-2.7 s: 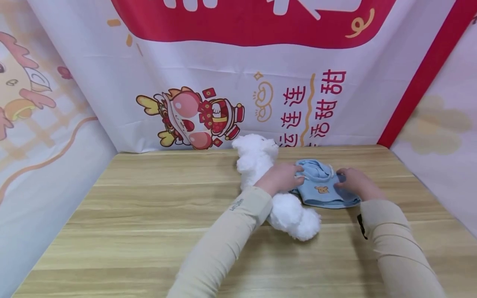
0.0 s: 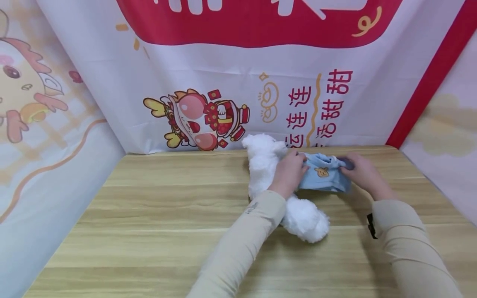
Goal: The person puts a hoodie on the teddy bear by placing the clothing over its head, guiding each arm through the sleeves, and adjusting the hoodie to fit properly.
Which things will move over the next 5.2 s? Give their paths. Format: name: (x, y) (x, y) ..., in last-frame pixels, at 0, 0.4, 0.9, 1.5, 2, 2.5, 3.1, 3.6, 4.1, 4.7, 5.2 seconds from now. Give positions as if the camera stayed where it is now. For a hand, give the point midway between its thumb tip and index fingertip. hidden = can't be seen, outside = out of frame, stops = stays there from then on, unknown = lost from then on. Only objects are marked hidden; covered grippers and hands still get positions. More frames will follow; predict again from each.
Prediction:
small light blue hoodie: (323, 173) (321, 169) (315, 156) (292, 154) (269, 154) (262, 158) (261, 159) (268, 161) (272, 163) (271, 159) (273, 153)
left hand: (303, 164) (298, 160) (292, 146) (267, 142) (243, 142) (236, 152) (236, 156) (244, 159) (248, 162) (256, 167) (253, 148)
right hand: (334, 164) (335, 158) (330, 147) (307, 144) (283, 144) (273, 154) (271, 158) (280, 157) (284, 162) (285, 153) (283, 143)

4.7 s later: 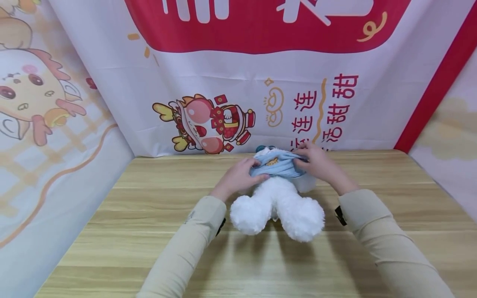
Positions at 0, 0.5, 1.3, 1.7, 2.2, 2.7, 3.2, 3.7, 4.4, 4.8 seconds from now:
white plush teddy bear: (277, 189) (277, 187) (279, 188) (280, 187) (280, 186) (282, 187) (278, 187) (274, 189) (271, 197) (271, 201)
small light blue hoodie: (277, 163) (278, 157) (276, 159) (282, 150) (283, 137) (283, 133) (275, 144) (272, 145) (272, 149) (272, 149)
left hand: (261, 170) (258, 152) (262, 149) (262, 140) (261, 127) (260, 132) (257, 148) stops
right hand: (290, 157) (288, 147) (279, 163) (293, 143) (295, 127) (292, 133) (287, 146) (281, 146) (285, 150) (287, 154)

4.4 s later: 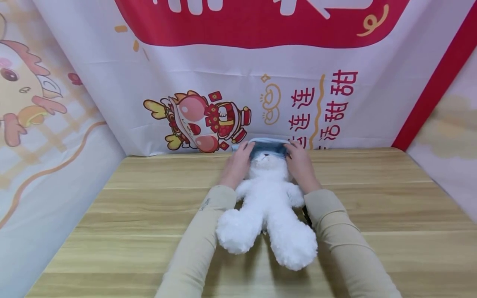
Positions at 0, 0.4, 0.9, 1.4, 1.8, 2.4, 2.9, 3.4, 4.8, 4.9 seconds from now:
left hand: (250, 150) (251, 150) (248, 154) (246, 158) (248, 158) (255, 162) (260, 163) (259, 156) (260, 160) (262, 161)
right hand: (281, 149) (284, 153) (281, 160) (279, 165) (283, 164) (283, 170) stops

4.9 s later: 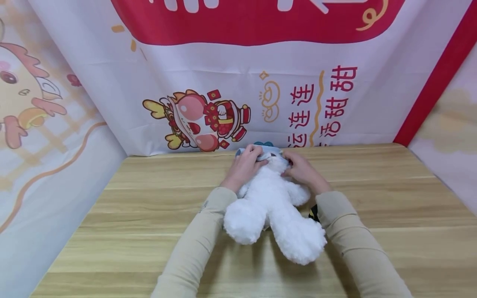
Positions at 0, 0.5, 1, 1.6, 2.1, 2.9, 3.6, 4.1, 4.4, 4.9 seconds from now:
left hand: (262, 159) (263, 157) (257, 160) (254, 162) (253, 161) (252, 162) (259, 166) (254, 168) stops

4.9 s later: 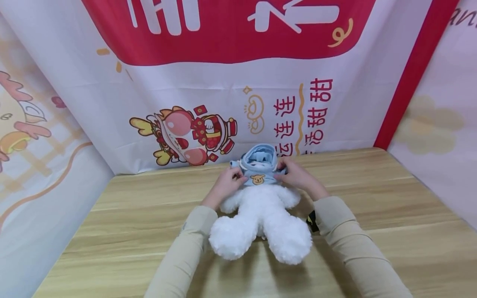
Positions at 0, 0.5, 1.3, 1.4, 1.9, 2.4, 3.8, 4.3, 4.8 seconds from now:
left hand: (242, 179) (243, 177) (243, 178) (242, 178) (239, 178) (234, 163) (245, 165) (242, 163) (241, 162)
right hand: (273, 173) (266, 158) (267, 161) (268, 161) (263, 161) (291, 181) (265, 172) stops

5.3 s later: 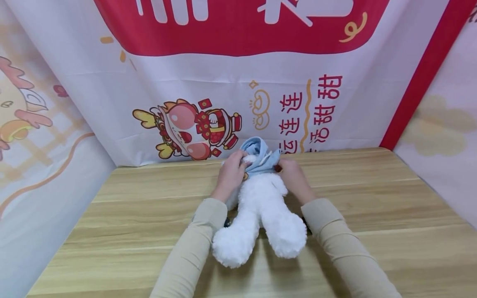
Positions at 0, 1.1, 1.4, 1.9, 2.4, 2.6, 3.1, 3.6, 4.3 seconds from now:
white plush teddy bear: (259, 195) (261, 195) (262, 195) (265, 192) (276, 190) (279, 188) (279, 189) (266, 191) (259, 189)
small light blue hoodie: (259, 158) (260, 159) (260, 159) (258, 156) (262, 149) (262, 148) (257, 153) (244, 149) (236, 152)
left hand: (246, 158) (243, 172) (246, 173) (248, 169) (254, 165) (255, 165) (251, 168) (259, 161) (252, 165)
right hand: (274, 170) (273, 177) (275, 181) (276, 175) (278, 163) (278, 160) (273, 160) (269, 162) (270, 177)

